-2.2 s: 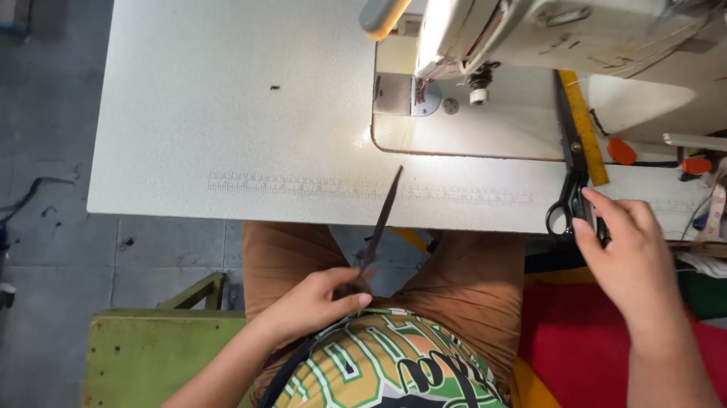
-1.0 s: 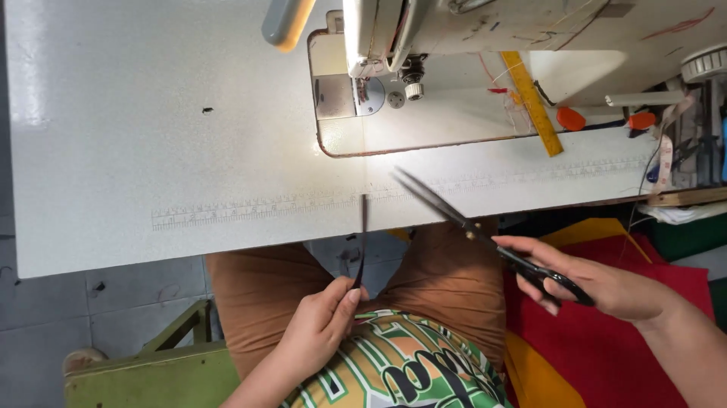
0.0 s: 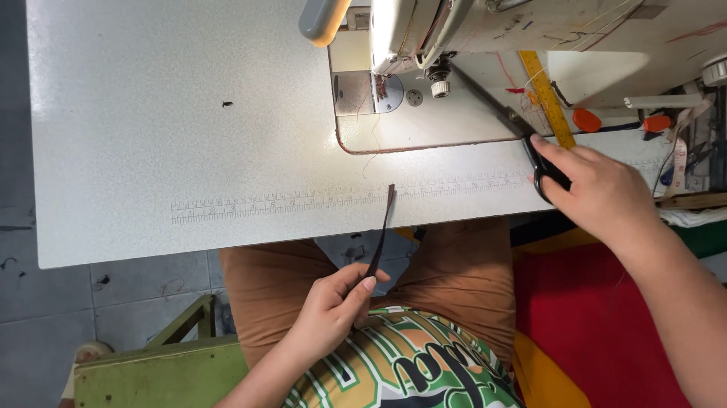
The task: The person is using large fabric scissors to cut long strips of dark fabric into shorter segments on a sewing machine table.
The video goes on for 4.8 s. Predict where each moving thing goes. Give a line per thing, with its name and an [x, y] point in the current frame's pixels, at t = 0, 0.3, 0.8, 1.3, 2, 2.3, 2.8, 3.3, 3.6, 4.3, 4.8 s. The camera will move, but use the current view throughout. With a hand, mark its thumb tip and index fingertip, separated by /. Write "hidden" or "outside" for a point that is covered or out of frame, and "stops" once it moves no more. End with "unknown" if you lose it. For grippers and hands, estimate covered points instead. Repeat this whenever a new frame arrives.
large black fabric scissors: [518, 124] [528, 118] [528, 118] [528, 118] [528, 118] [528, 118] [528, 118] [533, 125] [553, 171] [470, 243] [460, 252]
long dark fabric strip: [378, 252] [374, 279] [380, 279] [381, 279] [439, 236] [407, 232] [419, 191] [425, 191] [406, 203] [400, 214] [374, 234]
left hand: [372, 280]/[387, 283] [371, 287]/[378, 297] [379, 287]/[367, 300] [375, 286]/[374, 298] [417, 260]/[421, 289] [382, 272]/[389, 296] [381, 269]/[392, 289] [416, 248]/[419, 255] [380, 238]/[390, 257] [374, 248]/[384, 264] [369, 236]/[385, 251]
right hand: [546, 180]/[538, 138] [419, 134]/[410, 103] [386, 116]/[390, 125] [378, 198]/[357, 169] [460, 182]/[455, 196] [421, 164]/[437, 167] [469, 74]/[492, 52] [544, 183]/[552, 144] [591, 232]/[573, 180] [518, 292]/[486, 247] [512, 304]/[482, 254]

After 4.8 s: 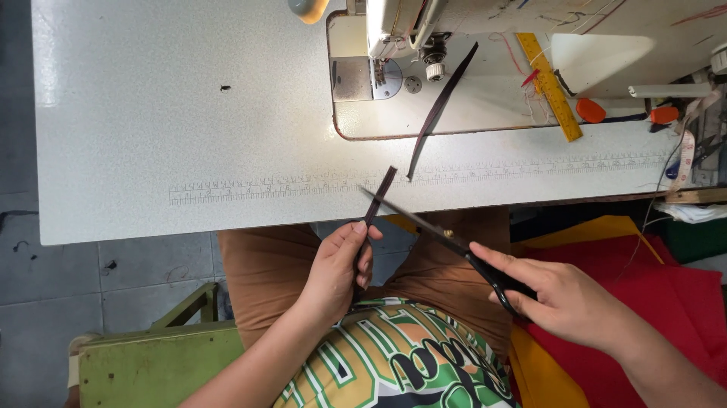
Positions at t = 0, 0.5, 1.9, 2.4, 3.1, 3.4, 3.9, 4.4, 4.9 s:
large black fabric scissors: [454, 243] [507, 162] [474, 234] [471, 231] [469, 238] [469, 239] [470, 236] [488, 230] [473, 214]
long dark fabric strip: [368, 222] [375, 209] [381, 207] [358, 244] [362, 249] [363, 248] [344, 251] [356, 242] [364, 232]
left hand: [363, 223]/[379, 239] [345, 250]/[356, 267] [355, 238]/[368, 252] [359, 238]/[370, 252] [366, 240]/[376, 255] [366, 240]/[377, 255] [343, 240]/[356, 254] [358, 229]/[375, 237] [345, 253]/[357, 264]
right hand: [505, 295]/[476, 245] [523, 223]/[522, 168] [531, 282]/[494, 239] [521, 282]/[489, 237] [507, 290]/[487, 244] [508, 291]/[486, 244] [519, 292]/[493, 247] [544, 297]/[521, 242] [524, 279]/[497, 220]

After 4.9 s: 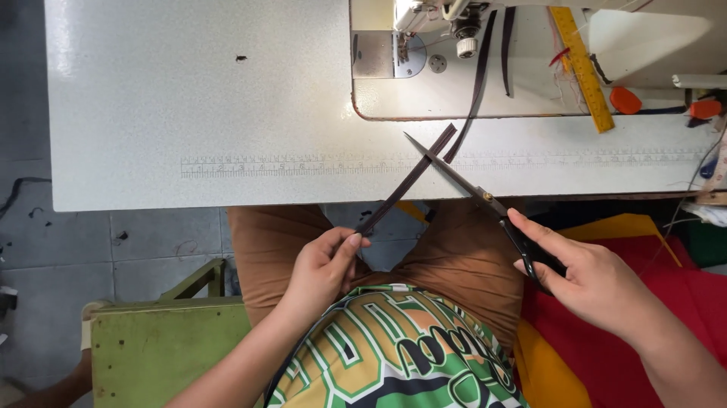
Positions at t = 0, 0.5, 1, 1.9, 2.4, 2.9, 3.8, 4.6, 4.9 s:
large black fabric scissors: [491, 204] [448, 287] [479, 240] [450, 215] [574, 103] stops
long dark fabric strip: [377, 216] [214, 189] [288, 164] [302, 172] [303, 203] [432, 236] [459, 250] [242, 124] [437, 103]
left hand: [357, 237]/[368, 249] [171, 161]/[167, 177] [366, 133]/[367, 124] [371, 141]/[373, 130] [353, 168]/[379, 200] [301, 112]/[311, 169] [408, 188]/[395, 236] [268, 107]/[304, 182] [476, 99]/[455, 92]
right hand: [539, 273]/[516, 211] [505, 333]/[472, 286] [525, 304]/[501, 257] [474, 285]/[466, 227] [563, 168]/[576, 141] [455, 247]/[447, 273] [481, 271]/[458, 273] [464, 241]/[459, 214] [495, 63]/[515, 51]

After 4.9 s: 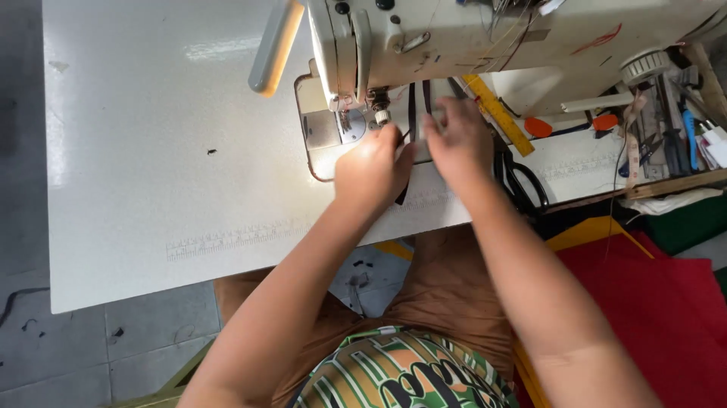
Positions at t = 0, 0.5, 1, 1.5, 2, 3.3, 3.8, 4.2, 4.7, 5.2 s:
large black fabric scissors: [495, 143] [495, 143] [495, 143] [495, 143] [495, 143] [493, 292] [460, 306] [463, 300] [464, 310] [468, 309]
long dark fabric strip: [381, 159] [359, 186] [393, 294] [367, 302] [262, 255] [370, 267] [392, 282] [382, 281] [374, 322] [398, 292]
short dark fabric strip: [427, 97] [486, 163] [431, 232] [381, 270] [274, 215] [389, 247] [405, 271] [397, 285] [390, 305] [409, 287]
left hand: [411, 150]/[393, 147] [404, 167]/[397, 161] [424, 257]/[430, 278] [387, 253]/[378, 271] [278, 211]/[289, 223] [389, 248]/[397, 265] [409, 274]/[414, 285] [403, 275]/[409, 293] [417, 296]/[415, 316] [403, 279]/[403, 295]
right hand: [424, 119]/[439, 107] [488, 175]/[491, 174] [457, 266]/[434, 257] [383, 236]/[382, 239] [319, 295]/[316, 252] [516, 361]/[507, 325] [479, 373]/[475, 326] [477, 362]/[478, 328] [485, 374]/[482, 319] [487, 367]/[487, 325]

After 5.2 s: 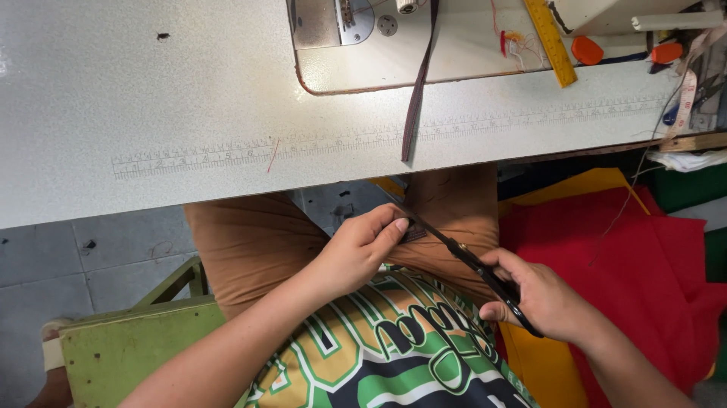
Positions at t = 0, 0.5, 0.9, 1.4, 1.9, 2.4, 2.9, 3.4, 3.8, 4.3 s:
large black fabric scissors: [465, 256] [450, 260] [502, 201] [535, 65] stops
long dark fabric strip: [395, 236] [392, 241] [388, 235] [364, 215] [341, 214] [366, 138] [370, 119] [366, 122] [367, 133] [352, 117]
short dark fabric strip: [411, 235] [409, 239] [404, 229] [379, 207] [351, 210] [370, 138] [375, 116] [372, 121] [371, 130] [358, 128]
dark fabric strip segment: [421, 77] [421, 77] [421, 77] [421, 77] [477, 124] [398, 125] [397, 107] [377, 116] [388, 124] [408, 127]
left hand: [403, 222]/[399, 239] [401, 226]/[402, 241] [398, 229]/[395, 243] [374, 201]/[384, 218] [347, 189]/[367, 200] [381, 44]/[393, 37] [366, 44]/[377, 26] [364, 45]/[371, 33] [383, 54]/[390, 46] [364, 33]/[373, 27]
right hand: [476, 314]/[480, 272] [462, 317]/[456, 280] [501, 264]/[508, 227] [535, 137]/[546, 87] [457, 128]/[467, 119] [398, 58]/[400, 74] [398, 48]/[398, 24] [379, 67]/[391, 55] [392, 38]/[397, 32] [422, 36]/[428, 42]

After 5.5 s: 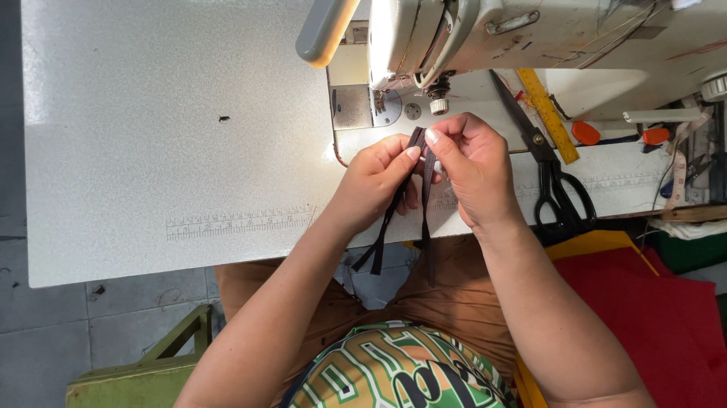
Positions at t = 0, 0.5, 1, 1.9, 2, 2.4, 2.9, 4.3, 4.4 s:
long dark fabric strip: [394, 202] [402, 200] [400, 199] [391, 204] [391, 203] [379, 203] [389, 200] [414, 200] [416, 200]
short dark fabric strip: [399, 202] [405, 200] [404, 199] [427, 198] [424, 198] [423, 200] [397, 200] [418, 200] [420, 200]
dark fabric strip segment: [426, 202] [429, 203] [431, 202] [430, 205] [427, 205] [424, 207] [420, 206] [444, 204] [443, 205]
left hand: [421, 148]/[434, 157] [420, 153]/[428, 154] [414, 148]/[425, 151] [418, 155]/[426, 159] [418, 153]/[427, 160] [416, 152]/[423, 155] [426, 154]/[422, 155] [428, 173]/[435, 159] [429, 176]/[437, 164]
right hand: [426, 132]/[430, 134] [438, 131]/[441, 133] [437, 133]/[441, 137] [439, 130]/[435, 133] [438, 130]/[434, 135] [436, 134]/[434, 133] [437, 133]/[435, 131] [459, 130]/[458, 130] [459, 128]/[458, 130]

